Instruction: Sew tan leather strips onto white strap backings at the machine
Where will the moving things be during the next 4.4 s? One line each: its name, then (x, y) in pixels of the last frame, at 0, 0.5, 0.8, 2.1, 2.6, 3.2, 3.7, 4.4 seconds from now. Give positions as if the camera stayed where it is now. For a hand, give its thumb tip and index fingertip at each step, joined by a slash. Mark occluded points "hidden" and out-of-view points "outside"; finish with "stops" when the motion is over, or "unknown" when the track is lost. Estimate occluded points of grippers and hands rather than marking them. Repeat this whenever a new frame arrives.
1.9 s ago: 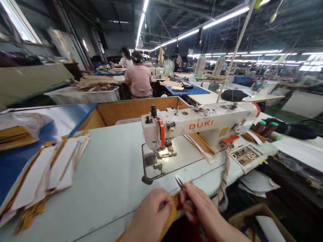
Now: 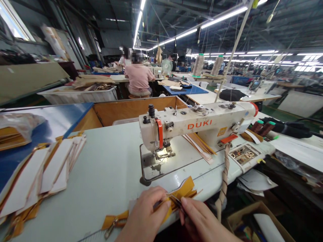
pink-handled thread snips: (180, 205) (179, 204) (180, 204) (178, 200) (190, 179) (189, 189) (179, 199) (179, 202)
left hand: (168, 202)/(165, 215) (168, 200)/(165, 212) (170, 199)/(166, 213) (171, 202)/(169, 215) (168, 204)/(168, 218) (168, 197)/(169, 206) (167, 198)/(166, 214) (168, 196)/(168, 214)
right hand: (183, 198)/(182, 224) (183, 197)/(181, 222) (184, 197)/(181, 222) (182, 196)/(181, 218) (181, 190)/(188, 193) (181, 195)/(187, 201) (182, 198)/(180, 217) (183, 195)/(181, 220)

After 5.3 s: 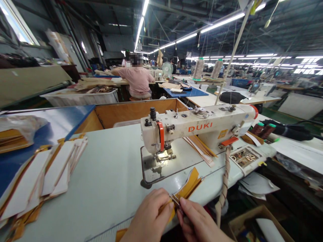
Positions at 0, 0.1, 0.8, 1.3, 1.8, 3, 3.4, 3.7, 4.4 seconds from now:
pink-handled thread snips: (178, 204) (178, 204) (192, 186) (191, 187) (181, 207) (185, 196) (189, 191) (190, 198) (179, 210)
left hand: (172, 202)/(171, 220) (172, 203)/(171, 219) (165, 206)/(164, 222) (171, 202)/(169, 219) (169, 201)/(168, 216) (173, 205)/(174, 222) (165, 207)/(165, 221) (171, 204)/(172, 219) (167, 202)/(167, 218)
right hand: (181, 198)/(180, 221) (181, 197)/(183, 220) (185, 192)/(192, 199) (181, 195)/(188, 201) (186, 200)/(182, 228) (178, 201)/(182, 203) (180, 199)/(190, 206) (180, 201)/(190, 210) (185, 204)/(180, 235)

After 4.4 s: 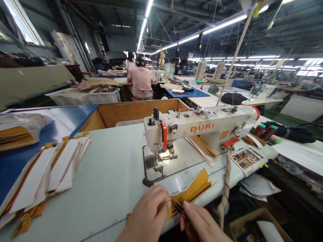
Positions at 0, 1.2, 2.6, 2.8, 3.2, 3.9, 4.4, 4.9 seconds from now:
pink-handled thread snips: (181, 208) (192, 191) (182, 206) (182, 205) (185, 188) (193, 192) (183, 204) (183, 203)
left hand: (169, 200)/(169, 216) (167, 208)/(166, 225) (173, 201)/(172, 218) (173, 202)/(172, 219) (174, 208)/(174, 223) (174, 200)/(170, 213) stops
right hand: (186, 203)/(182, 233) (184, 200)/(191, 206) (189, 200)/(186, 230) (186, 200)/(183, 227) (183, 196)/(182, 198) (183, 196)/(193, 205) (188, 197)/(183, 226) (187, 197)/(185, 224)

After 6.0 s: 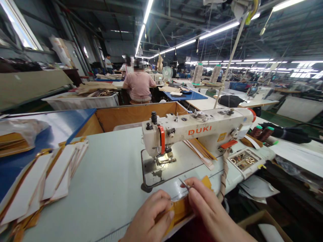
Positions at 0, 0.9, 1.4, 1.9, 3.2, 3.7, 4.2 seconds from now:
pink-handled thread snips: (186, 186) (194, 184) (180, 189) (154, 183) (192, 184) (221, 192) hidden
bundle of tan strips with white backings: (180, 208) (180, 194) (172, 208) (146, 220) (106, 235) (101, 230) outside
single tan leather strip: hidden (124, 183) (112, 181) (91, 188) stops
left hand: (175, 209)/(173, 226) (126, 190)/(122, 199) (126, 171)/(127, 174) (122, 203)/(126, 190) (107, 211)/(104, 192) (96, 211)/(94, 190) (74, 217)/(64, 195)
right hand: (184, 194)/(181, 198) (188, 185)/(195, 197) (172, 197)/(182, 204) (142, 192)/(153, 195) (188, 197)/(193, 197) (223, 202)/(227, 204) unknown

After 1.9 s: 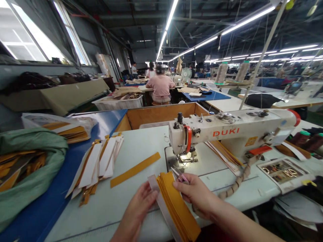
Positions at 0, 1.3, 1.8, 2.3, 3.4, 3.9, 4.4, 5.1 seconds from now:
pink-handled thread snips: (180, 176) (216, 184) (250, 199) hidden (184, 188) (192, 217) (178, 213) (180, 201)
bundle of tan strips with white backings: (174, 207) (144, 211) (140, 206) (123, 210) (152, 212) (148, 211) (151, 210) (152, 211)
left hand: (154, 187)/(155, 178) (144, 192)/(139, 176) (136, 189)/(133, 173) (123, 190)/(115, 173) (150, 190)/(140, 177) (145, 189)/(137, 176) (148, 189)/(140, 175) (150, 188)/(141, 176)
right hand: (171, 181)/(179, 187) (213, 196)/(218, 197) (252, 211)/(257, 213) unknown

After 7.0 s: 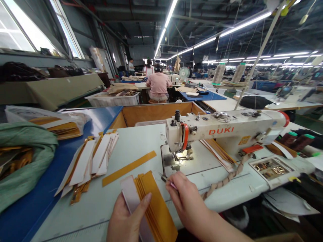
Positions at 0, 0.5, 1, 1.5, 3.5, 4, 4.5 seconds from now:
pink-handled thread snips: (169, 182) (164, 188) (173, 188) (172, 189) hidden outside (187, 178)
bundle of tan strips with white backings: (151, 208) (151, 209) (151, 209) (152, 208) outside hidden hidden
left hand: (152, 191)/(138, 178) (153, 192)/(139, 181) (152, 192)/(140, 180) (151, 190)/(138, 179) (41, 230)/(51, 203) unknown
right hand: (168, 188)/(166, 194) (162, 191)/(159, 194) (170, 193)/(170, 198) (169, 193)/(169, 199) unknown

